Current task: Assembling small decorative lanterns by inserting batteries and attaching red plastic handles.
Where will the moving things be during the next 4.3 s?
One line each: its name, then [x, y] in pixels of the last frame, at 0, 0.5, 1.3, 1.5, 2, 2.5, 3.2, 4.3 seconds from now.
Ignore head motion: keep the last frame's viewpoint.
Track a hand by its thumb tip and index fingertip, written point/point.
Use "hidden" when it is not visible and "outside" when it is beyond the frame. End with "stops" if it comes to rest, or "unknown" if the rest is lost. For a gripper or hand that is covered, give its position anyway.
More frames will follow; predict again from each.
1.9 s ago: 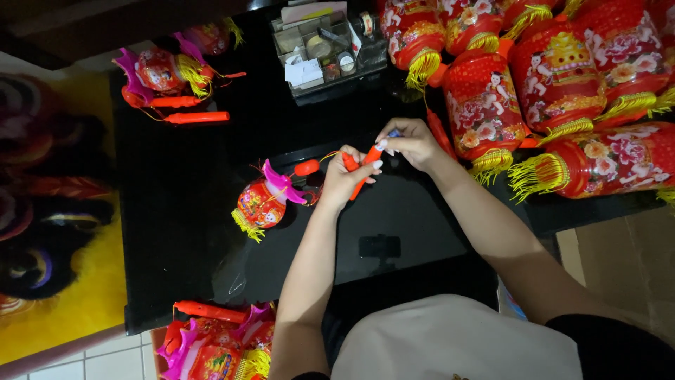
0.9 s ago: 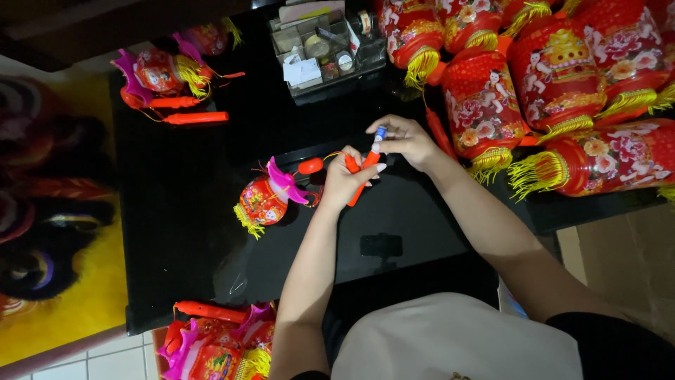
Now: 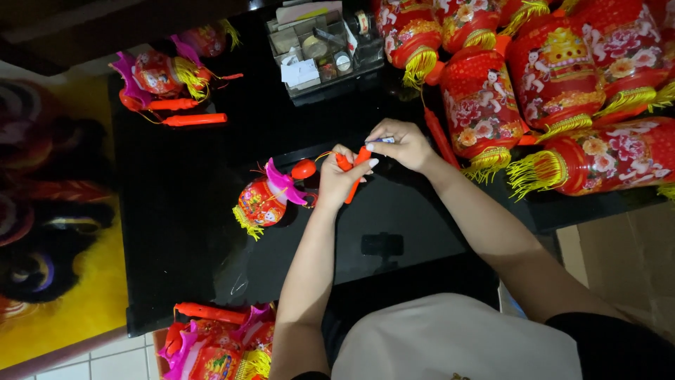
small red lantern with pink top: [264, 202] [264, 202] [254, 210] [252, 212] [250, 214] [257, 210] [261, 207] [263, 206]
red plastic tube handle: [358, 174] [362, 182] [344, 160] [346, 150] [350, 155] [361, 153] [363, 154] [367, 160]
left hand: [372, 162]/[351, 163] [378, 174]/[358, 172] [336, 140]/[327, 154] [317, 142]/[317, 146] [324, 142]/[326, 135] [334, 144]/[331, 129] [338, 143]/[332, 128] [342, 146]/[335, 134]
right hand: [368, 146]/[368, 138] [374, 149]/[368, 138] [348, 175]/[341, 147] [356, 162]/[345, 147] [354, 160]/[347, 146] [363, 144]/[359, 158] [359, 155]/[360, 145] [359, 157]/[358, 153]

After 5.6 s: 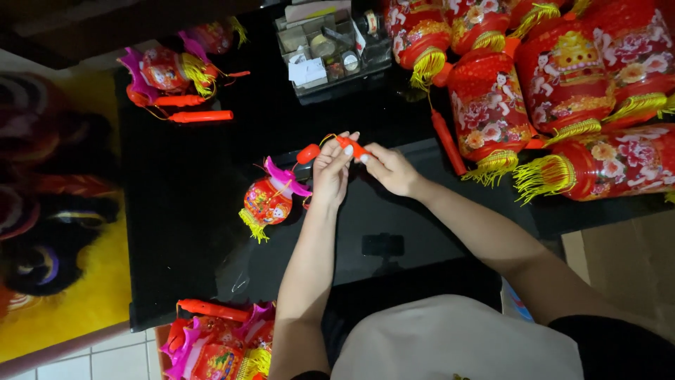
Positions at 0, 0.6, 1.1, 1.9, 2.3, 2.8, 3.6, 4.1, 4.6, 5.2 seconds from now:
small red lantern with pink top: [269, 201] [302, 172] [333, 164] [351, 169] [338, 160] [338, 156] [348, 168] [345, 165] [350, 159] [372, 174]
red plastic tube handle: [364, 156] [390, 138] [389, 144] [394, 163] [401, 152] [402, 151] [396, 156] [408, 156] [397, 165] [407, 157]
left hand: [351, 148]/[346, 134] [364, 187]/[358, 158] [326, 142]/[328, 142] [327, 169]/[348, 150] [322, 162]/[327, 138] [318, 161]/[317, 143] [335, 180]/[339, 146] [330, 177]/[335, 145] [340, 178]/[335, 143] [369, 206]/[365, 146]
right hand: [365, 156]/[359, 158] [388, 127]/[382, 140] [385, 124]/[379, 132] [387, 138]/[382, 148] [397, 129]/[383, 137] [396, 132]/[383, 141] [390, 136]/[382, 139] [400, 128]/[387, 143] [389, 143]/[381, 146] [396, 163]/[393, 149]

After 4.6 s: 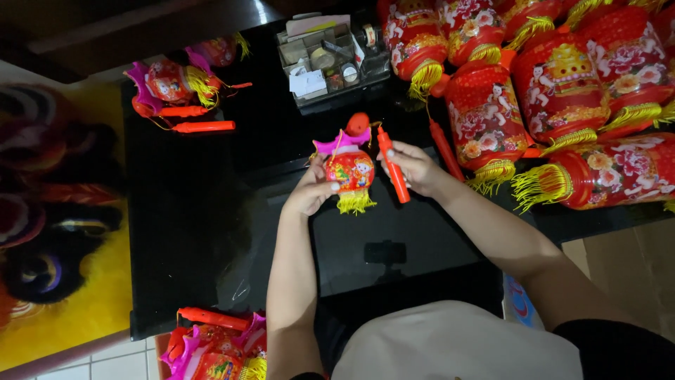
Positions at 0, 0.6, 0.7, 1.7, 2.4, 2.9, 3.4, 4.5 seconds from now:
small red lantern with pink top: [349, 169] [370, 184] [372, 184] [370, 222] [279, 192] stops
red plastic tube handle: [395, 174] [405, 167] [402, 164] [424, 182] [400, 177] [399, 178] [381, 166] [369, 155]
left hand: [339, 187]/[335, 153] [368, 215]/[363, 157] [373, 214]/[372, 168] [371, 248]/[364, 197] [347, 194]/[339, 192] [379, 161]/[383, 148] [356, 152]/[358, 138] [346, 150]/[348, 141]
right hand: [388, 153]/[380, 156] [394, 173]/[391, 159] [398, 174]/[392, 158] [417, 192]/[410, 163] [389, 163]/[379, 171] [387, 163]/[381, 172] [385, 168]/[380, 177] [391, 154]/[398, 176]

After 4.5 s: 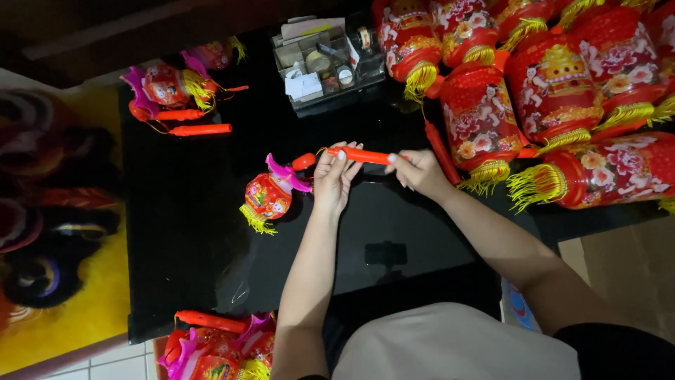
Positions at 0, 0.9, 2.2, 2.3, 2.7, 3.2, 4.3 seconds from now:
small red lantern with pink top: [269, 195] [269, 195] [269, 195] [269, 195] [269, 195] [254, 205] [261, 191]
red plastic tube handle: [366, 156] [377, 158] [377, 159] [377, 159] [378, 159] [380, 164] [384, 172]
left hand: [343, 152]/[344, 143] [345, 147]/[346, 148] [346, 153]/[351, 142] [346, 152]/[351, 146] [343, 151]/[351, 138] [327, 146]/[342, 146] [366, 156]/[383, 167]
right hand: [388, 155]/[395, 177] [383, 163]/[385, 156] [383, 164]/[382, 160] [382, 164]/[381, 156] [384, 165]/[384, 154] [382, 168]/[379, 161] [396, 155]/[392, 148]

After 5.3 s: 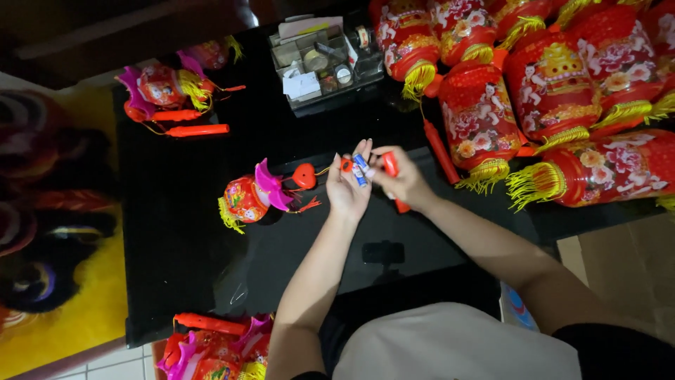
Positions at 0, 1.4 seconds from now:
red plastic tube handle: [395, 182] [403, 146]
blue and white battery: [359, 175] [380, 148]
blue and white battery: [363, 165] [382, 132]
left hand: [339, 151]/[350, 159] [348, 150]/[356, 145]
right hand: [372, 174]/[376, 153] [386, 145]/[387, 140]

